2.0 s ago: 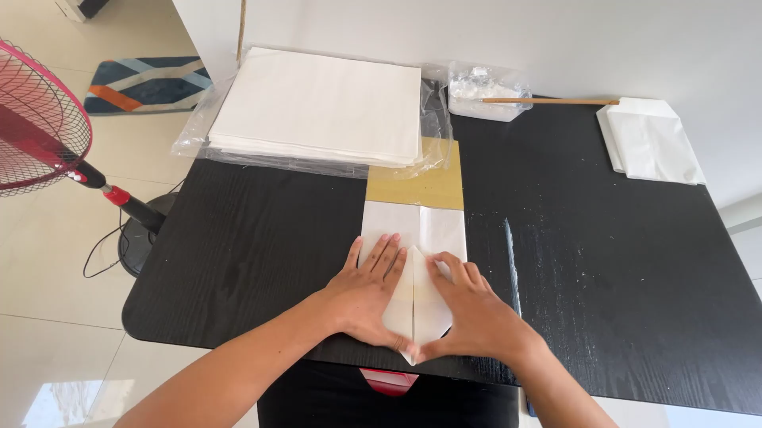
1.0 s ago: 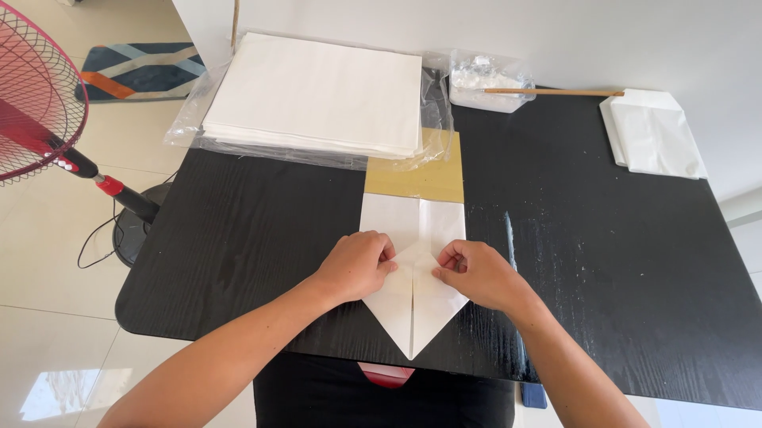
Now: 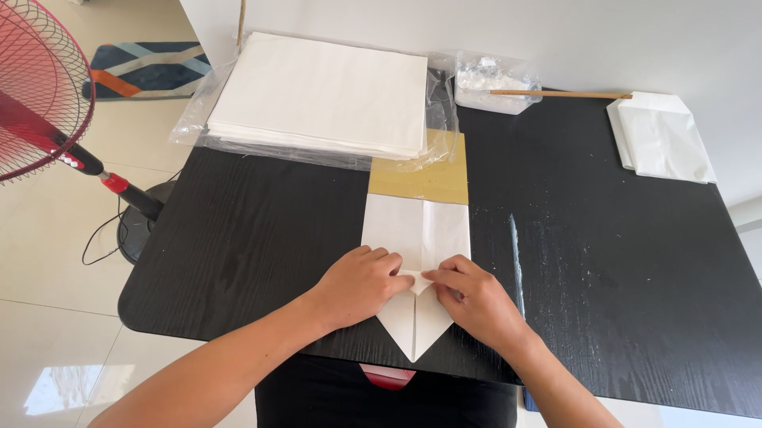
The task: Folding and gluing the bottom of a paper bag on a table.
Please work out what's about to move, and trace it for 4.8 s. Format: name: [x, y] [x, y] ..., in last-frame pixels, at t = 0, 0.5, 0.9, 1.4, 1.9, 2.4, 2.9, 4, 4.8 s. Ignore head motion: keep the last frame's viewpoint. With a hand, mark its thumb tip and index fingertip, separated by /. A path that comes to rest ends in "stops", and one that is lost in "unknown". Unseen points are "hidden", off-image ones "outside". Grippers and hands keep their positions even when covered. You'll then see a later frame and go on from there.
white paper bag with yellow cardboard insert: [416, 267] [414, 266] [414, 265] [413, 294] [414, 294] [413, 292] [414, 286] [415, 286] [414, 292]
left hand: [393, 282]/[390, 292] [393, 297]/[400, 288] [395, 380]/[415, 295] [397, 367]/[397, 356] [406, 348]/[403, 341] [416, 336]/[414, 311] [417, 328]/[410, 291] [390, 365]/[392, 350] [391, 378]/[402, 366]
right hand: [439, 284]/[428, 277] [438, 305]/[419, 293] [436, 336]/[413, 298] [433, 379]/[417, 338] [429, 362]/[428, 353] [419, 341]/[430, 325] [390, 346]/[422, 286] [439, 364]/[432, 353] [434, 371]/[434, 360]

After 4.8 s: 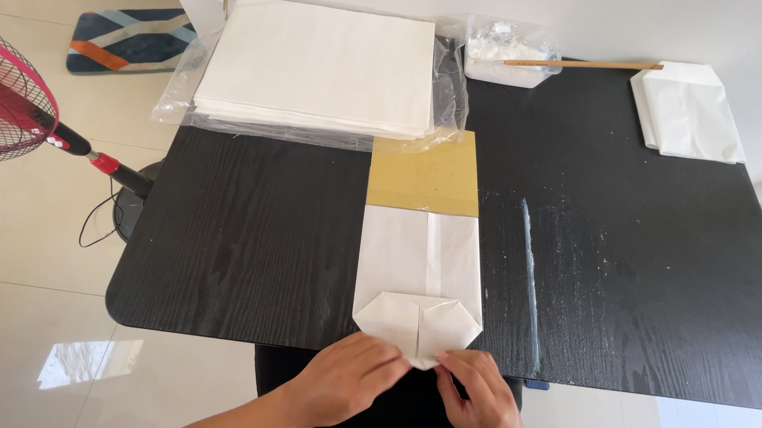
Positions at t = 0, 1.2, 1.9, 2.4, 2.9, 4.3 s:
white paper bag with yellow cardboard insert: [419, 284] [419, 286] [424, 272] [432, 239] [428, 233] [423, 270]
wooden glue brush: [571, 64] [571, 64] [571, 64] [566, 60] [622, 31] [548, 175]
left hand: [395, 375]/[406, 363] [415, 325]/[384, 332] [410, 305]/[379, 292] [416, 269]/[398, 270] [416, 268]/[391, 269] [405, 280]/[390, 271]
right hand: [439, 366]/[440, 355] [443, 355]/[454, 344] [575, 176]/[573, 177] [584, 46]/[582, 63] [647, 22]/[621, 44] [532, 196]/[519, 198]

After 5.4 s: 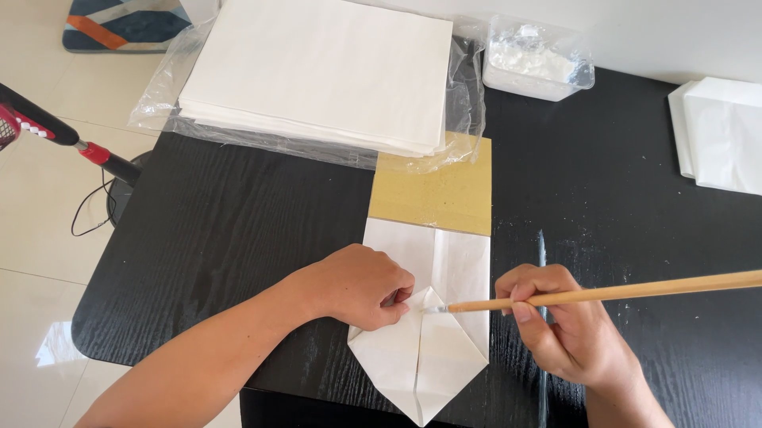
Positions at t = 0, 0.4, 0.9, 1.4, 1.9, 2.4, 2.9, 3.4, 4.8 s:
wooden glue brush: [595, 294] [599, 288] [599, 287] [589, 286] [618, 281] [624, 277] [627, 268] [615, 260] [600, 260]
right hand: [520, 309]/[518, 298] [511, 302]/[511, 292] [508, 299]/[508, 288] [506, 305]/[503, 296] [525, 296]/[520, 288] [528, 290]/[525, 285] [537, 282]/[534, 277] [529, 282]/[524, 284] [523, 285]/[518, 290]

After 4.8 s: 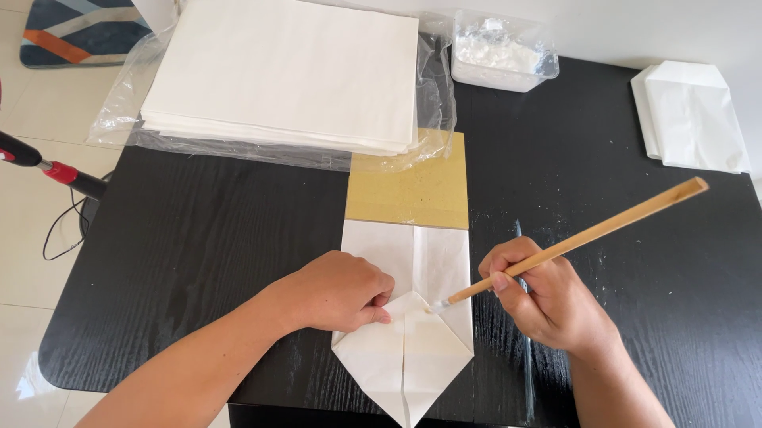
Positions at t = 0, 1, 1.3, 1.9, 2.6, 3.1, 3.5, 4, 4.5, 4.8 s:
wooden glue brush: [567, 246] [592, 252] [585, 244] [532, 264] [531, 273] [528, 276] [533, 277] [553, 279] [568, 280] [572, 281]
left hand: [385, 320]/[364, 313] [384, 316]/[368, 314] [382, 323]/[370, 312] [369, 345]/[369, 313] [369, 350]/[374, 308] stops
right hand: [499, 276]/[495, 281] [507, 276]/[494, 283] [506, 275]/[494, 281] [460, 289]/[458, 282] [456, 294]/[448, 305] [453, 295]/[449, 300] [457, 295]/[451, 301] [471, 291]/[473, 283] [475, 291]/[473, 292] [486, 294]/[486, 286]

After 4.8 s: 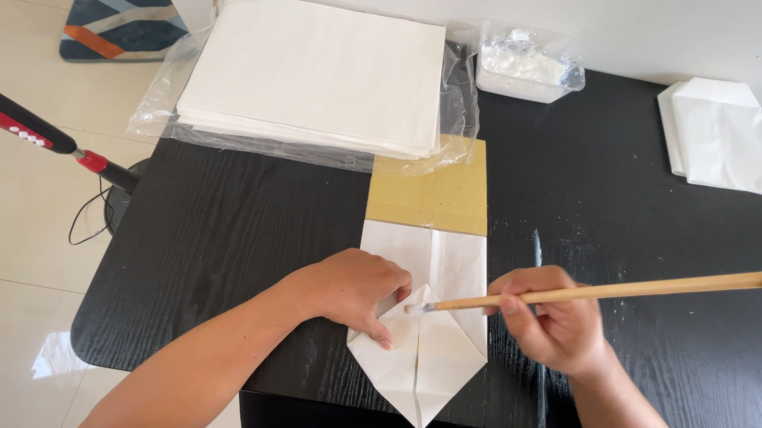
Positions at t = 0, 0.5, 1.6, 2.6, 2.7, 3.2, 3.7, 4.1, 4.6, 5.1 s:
wooden glue brush: [594, 291] [594, 298] [597, 296] [575, 286] [555, 285] [556, 285] [566, 276] [579, 268] [580, 263] [587, 260]
right hand: [506, 300]/[506, 291] [497, 303]/[495, 300] [501, 303]/[499, 308] [485, 301]/[475, 307] [481, 300]/[476, 301] [476, 300]/[470, 298] [487, 296]/[486, 294] [500, 292]/[499, 289] [500, 287]/[500, 288] [510, 287]/[507, 300]

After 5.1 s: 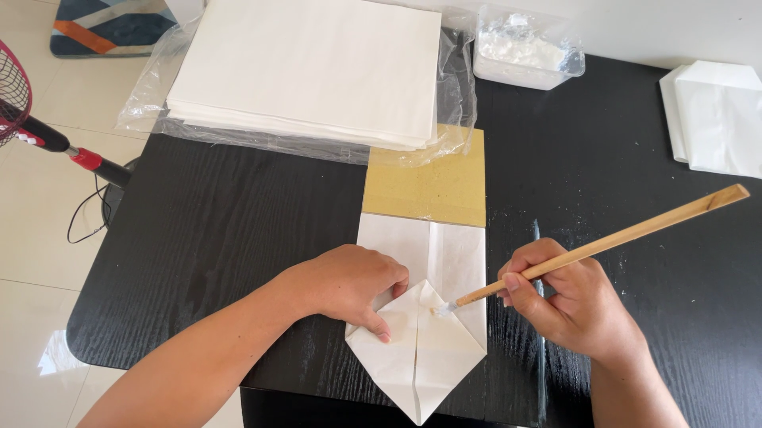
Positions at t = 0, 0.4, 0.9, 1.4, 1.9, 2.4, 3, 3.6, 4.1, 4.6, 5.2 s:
wooden glue brush: [588, 250] [611, 244] [603, 253] [604, 269] [614, 278] [613, 283] [619, 300] [627, 305] [612, 308] [601, 314] [613, 318]
right hand: [510, 278]/[507, 292] [525, 276]/[525, 281] [510, 278]/[509, 277] [512, 285]/[513, 283] [531, 282]/[534, 276] [512, 284]/[517, 286] [528, 295]/[532, 290] [521, 288]/[528, 290] [519, 291]/[524, 290] [503, 294]/[511, 294] [520, 298]/[526, 302]

